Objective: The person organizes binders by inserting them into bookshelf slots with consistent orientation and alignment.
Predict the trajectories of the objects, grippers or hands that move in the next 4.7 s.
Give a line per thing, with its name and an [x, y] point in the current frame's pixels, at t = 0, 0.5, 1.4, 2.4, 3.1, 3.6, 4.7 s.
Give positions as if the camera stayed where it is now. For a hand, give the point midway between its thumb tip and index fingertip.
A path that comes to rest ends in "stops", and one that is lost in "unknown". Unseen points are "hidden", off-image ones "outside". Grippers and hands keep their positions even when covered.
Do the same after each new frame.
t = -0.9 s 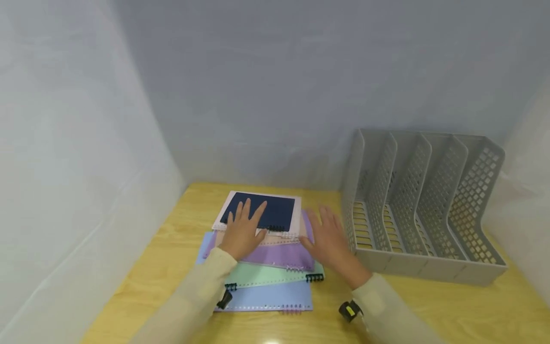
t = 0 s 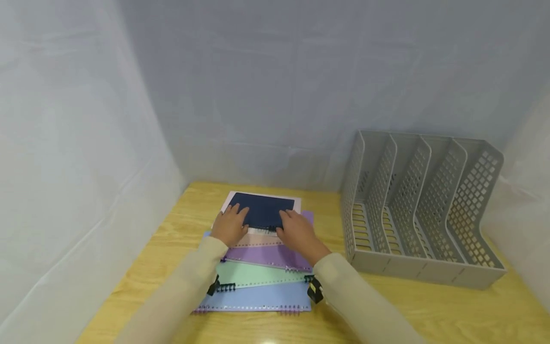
dark navy notebook: [260, 211] [260, 211] [258, 212] [258, 211] [268, 209] [276, 208] [277, 202]
left hand: [242, 215] [236, 218] [232, 227] [231, 221] [241, 218] [251, 216] [257, 212]
right hand: [272, 218] [272, 223] [270, 230] [266, 232] [264, 217] [268, 213] [274, 203]

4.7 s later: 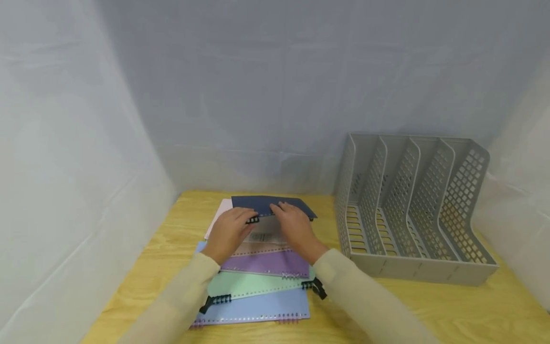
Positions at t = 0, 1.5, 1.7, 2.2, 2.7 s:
dark navy notebook: [272, 207] [299, 169] [310, 164] [340, 151] [370, 148]
left hand: [252, 218] [304, 221] [317, 226] [333, 228] [337, 229]
right hand: [269, 209] [313, 188] [323, 183] [350, 175] [368, 178]

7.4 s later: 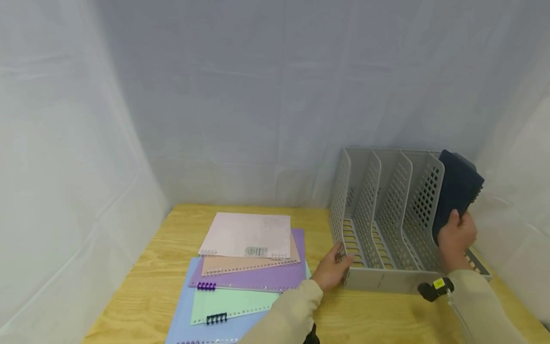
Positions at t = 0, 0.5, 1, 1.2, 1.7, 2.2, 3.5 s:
dark navy notebook: [455, 194] [454, 198] [454, 201] [455, 203] stops
right hand: [443, 209] [443, 213] [444, 217] [447, 219] [446, 222] [446, 225] [453, 221]

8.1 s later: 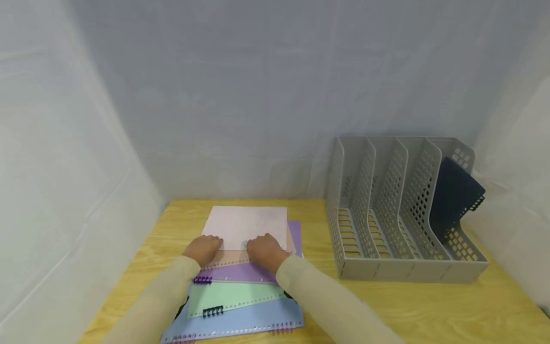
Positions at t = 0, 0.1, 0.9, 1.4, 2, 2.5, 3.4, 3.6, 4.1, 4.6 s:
pale pink notebook: [245, 227] [245, 227] [246, 222] [246, 221] [249, 219] [254, 212] [252, 192] [265, 182] [291, 171] [317, 158]
left hand: [214, 244] [214, 244] [213, 236] [215, 230] [216, 224] [217, 220] [223, 210] [244, 217] [295, 232] [316, 235]
right hand: [250, 250] [249, 249] [244, 235] [249, 231] [249, 225] [254, 215] [286, 205] [296, 199] [317, 197] [336, 194]

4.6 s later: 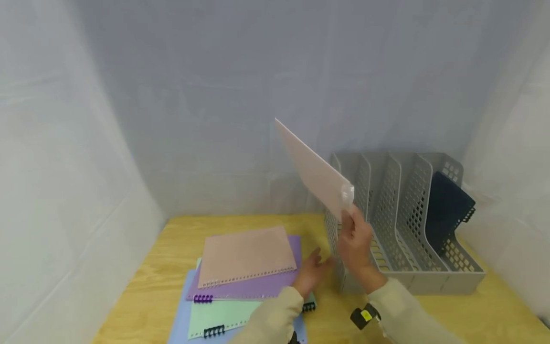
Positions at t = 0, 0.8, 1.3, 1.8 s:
pale pink notebook: [315, 172] [360, 155] [375, 152] [395, 145]
left hand: [317, 248] [337, 250] stops
right hand: [335, 206] [360, 196] [369, 193] [382, 192]

